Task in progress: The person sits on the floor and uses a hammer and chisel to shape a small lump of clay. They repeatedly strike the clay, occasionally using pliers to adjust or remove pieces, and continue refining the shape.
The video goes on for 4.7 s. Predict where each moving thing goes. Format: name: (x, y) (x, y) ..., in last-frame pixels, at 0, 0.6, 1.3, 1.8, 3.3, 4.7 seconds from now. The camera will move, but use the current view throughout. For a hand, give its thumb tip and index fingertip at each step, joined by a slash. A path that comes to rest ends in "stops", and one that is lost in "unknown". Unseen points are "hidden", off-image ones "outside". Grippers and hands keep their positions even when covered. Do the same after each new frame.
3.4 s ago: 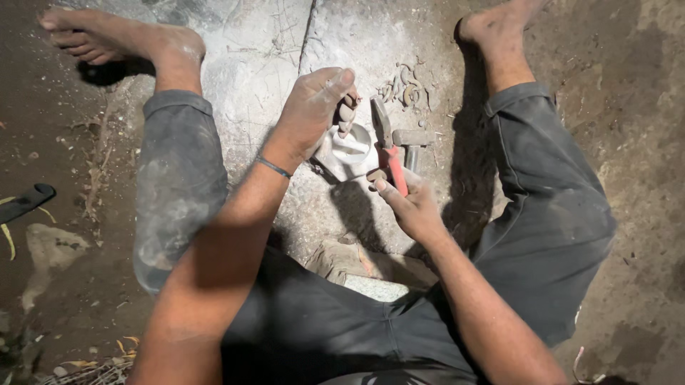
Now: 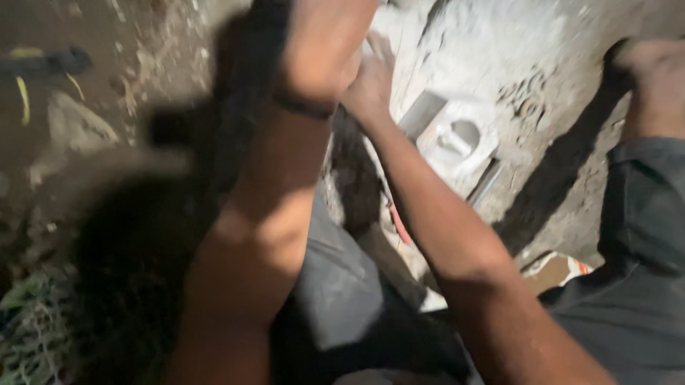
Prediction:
thin wire: hidden outside outside outside hidden (420, 28)
right hand: (330, 69)/(343, 54) (452, 14)/(457, 10) outside/(454, 9) (449, 4)/(440, 22) (440, 9)/(426, 19) (424, 44)/(416, 55)

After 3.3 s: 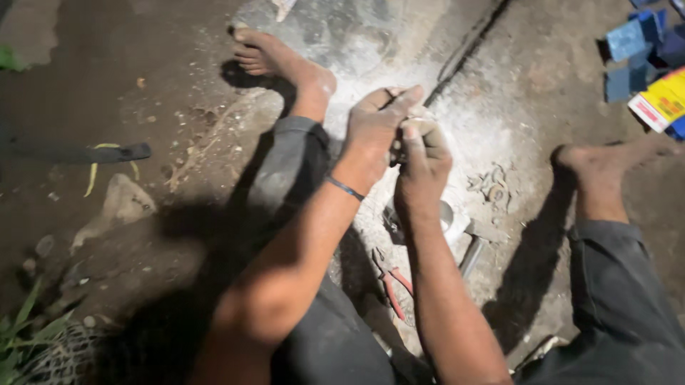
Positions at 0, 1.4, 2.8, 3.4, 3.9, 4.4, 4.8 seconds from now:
small curved metal piece: (405, 94) (410, 104) (436, 121) (440, 107) (437, 103) (434, 98) (432, 94)
thin wire: hidden (402, 139) (429, 162) (427, 141) (427, 143) stops
left hand: (420, 93)/(417, 105) (412, 107)/(414, 106) (434, 125)/(434, 124) (436, 114)/(438, 115) unknown
right hand: (414, 129)/(405, 134) (405, 149)/(400, 156) (413, 219)/(424, 206) (427, 159)/(408, 161) (413, 174)/(405, 183) (404, 188)/(400, 186) (375, 297)/(389, 287)

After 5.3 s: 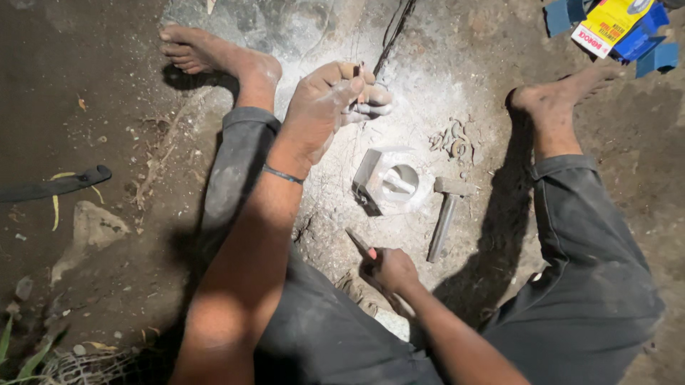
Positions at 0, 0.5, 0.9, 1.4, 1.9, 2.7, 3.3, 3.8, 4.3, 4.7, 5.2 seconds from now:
red-handled pliers: (369, 252) (365, 165) (364, 165) (350, 158) (345, 216) (343, 238) (348, 228) stops
white printed sack: (631, 353) (631, 353) (631, 353) (631, 353) (631, 353) (631, 353) (631, 353) (631, 353) (631, 353) (602, 335) (610, 316)
small curved metal piece: (358, 71) (355, 71) (353, 70) hidden hidden (341, 81) (337, 115) (431, 169) (397, 170) (396, 167) hidden
thin wire: (359, 120) (349, 115) (351, 114) (342, 98) hidden hidden hidden hidden hidden hidden hidden
left hand: (361, 77)/(370, 76) (355, 79)/(368, 78) (355, 79)/(364, 75) (341, 75)/(344, 77) (313, 51)/(321, 52) (350, 84)/(351, 75) (339, 122)/(337, 114) (431, 177)/(462, 141) (393, 174)/(399, 156) (392, 169)/(390, 158) (422, 107)/(424, 106)
right hand: (372, 267)/(375, 264) (358, 186)/(359, 194) (355, 188)/(356, 197) (343, 187)/(350, 204) (332, 242)/(350, 245) (359, 252)/(368, 242) (402, 217)/(411, 214) (416, 164)/(410, 165) (574, 249)/(573, 254) (538, 284)/(543, 290) (520, 178)/(525, 176)

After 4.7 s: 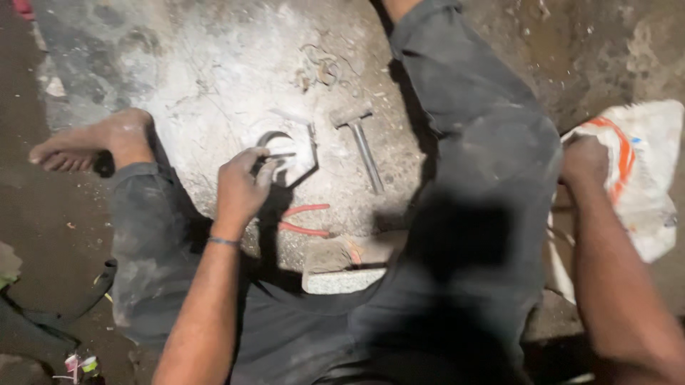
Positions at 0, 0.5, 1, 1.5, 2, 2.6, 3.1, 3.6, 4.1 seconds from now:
metal hammer: (359, 134) (359, 134) (359, 134) (364, 120) (355, 110) (371, 114) (383, 88) stops
white printed sack: (626, 182) (599, 189) stops
small curved metal piece: hidden hidden (235, 107) (240, 138) (265, 134) (294, 128) stops
left hand: (274, 162)/(267, 153) (290, 62)/(292, 59) (238, 109)/(236, 109) (240, 140)/(232, 137) (275, 132)/(279, 132) (279, 129)/(283, 124) (276, 130)/(286, 127) (278, 131)/(289, 125) (277, 129)/(292, 123)
right hand: (552, 145)/(564, 147) (354, 108)/(360, 100) (363, 120)/(378, 108) (370, 156)/(386, 149) (357, 138)/(369, 146) (353, 154)/(365, 151) (361, 138)/(365, 136) (358, 139)/(365, 142) (349, 138)/(364, 142)

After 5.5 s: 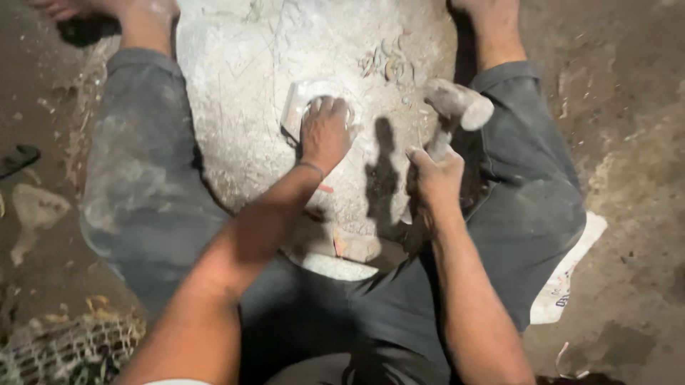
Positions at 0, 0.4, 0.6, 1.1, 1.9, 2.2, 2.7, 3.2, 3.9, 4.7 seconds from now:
metal hammer: (452, 118) (436, 106) (403, 111) (393, 116) (364, 129) (446, 131) (476, 131) (426, 94) (411, 120) (411, 100)
small curved metal piece: hidden (352, 118) (341, 119) hidden hidden (344, 107) (347, 107) (348, 105) (349, 105) (338, 110)
left hand: (357, 128)/(343, 115) (339, 120)/(336, 120) (338, 120)/(338, 114) (336, 111)/(336, 111) (333, 113)/(337, 112) (336, 110)/(337, 112) (337, 110)/(336, 112) (341, 109)/(338, 105) (338, 109)/(338, 105) (341, 114)/(341, 107)
right hand: (410, 148)/(417, 155) (399, 141)/(406, 149) (383, 146)/(392, 157) (374, 147)/(384, 161) (361, 149)/(370, 153) (379, 137)/(389, 149) (398, 137)/(404, 127) (388, 125)/(397, 141) (374, 139)/(383, 131) (380, 136)/(392, 149)

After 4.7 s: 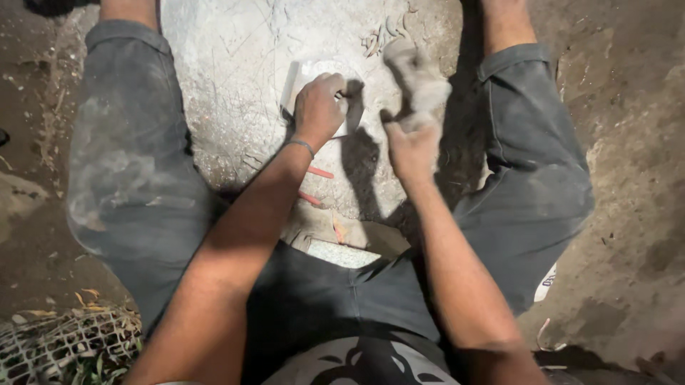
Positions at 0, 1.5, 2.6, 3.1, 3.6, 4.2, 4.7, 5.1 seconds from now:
metal hammer: (415, 88) (352, 152) (352, 141) (453, 104) (481, 91) (468, 125) (436, 107) (453, 82)
small curved metal piece: (341, 96) (364, 108) (350, 97) (355, 92) stops
left hand: (344, 101)/(344, 94) (354, 115)/(358, 106) (344, 101)/(342, 99) (346, 97)/(342, 97) stops
right hand: (383, 124)/(394, 137) (367, 115)/(369, 105) (346, 149)/(349, 151) (407, 124)/(410, 137) (428, 118)/(425, 125) (394, 125)/(400, 124) (399, 118)/(405, 110) (404, 103)/(410, 115)

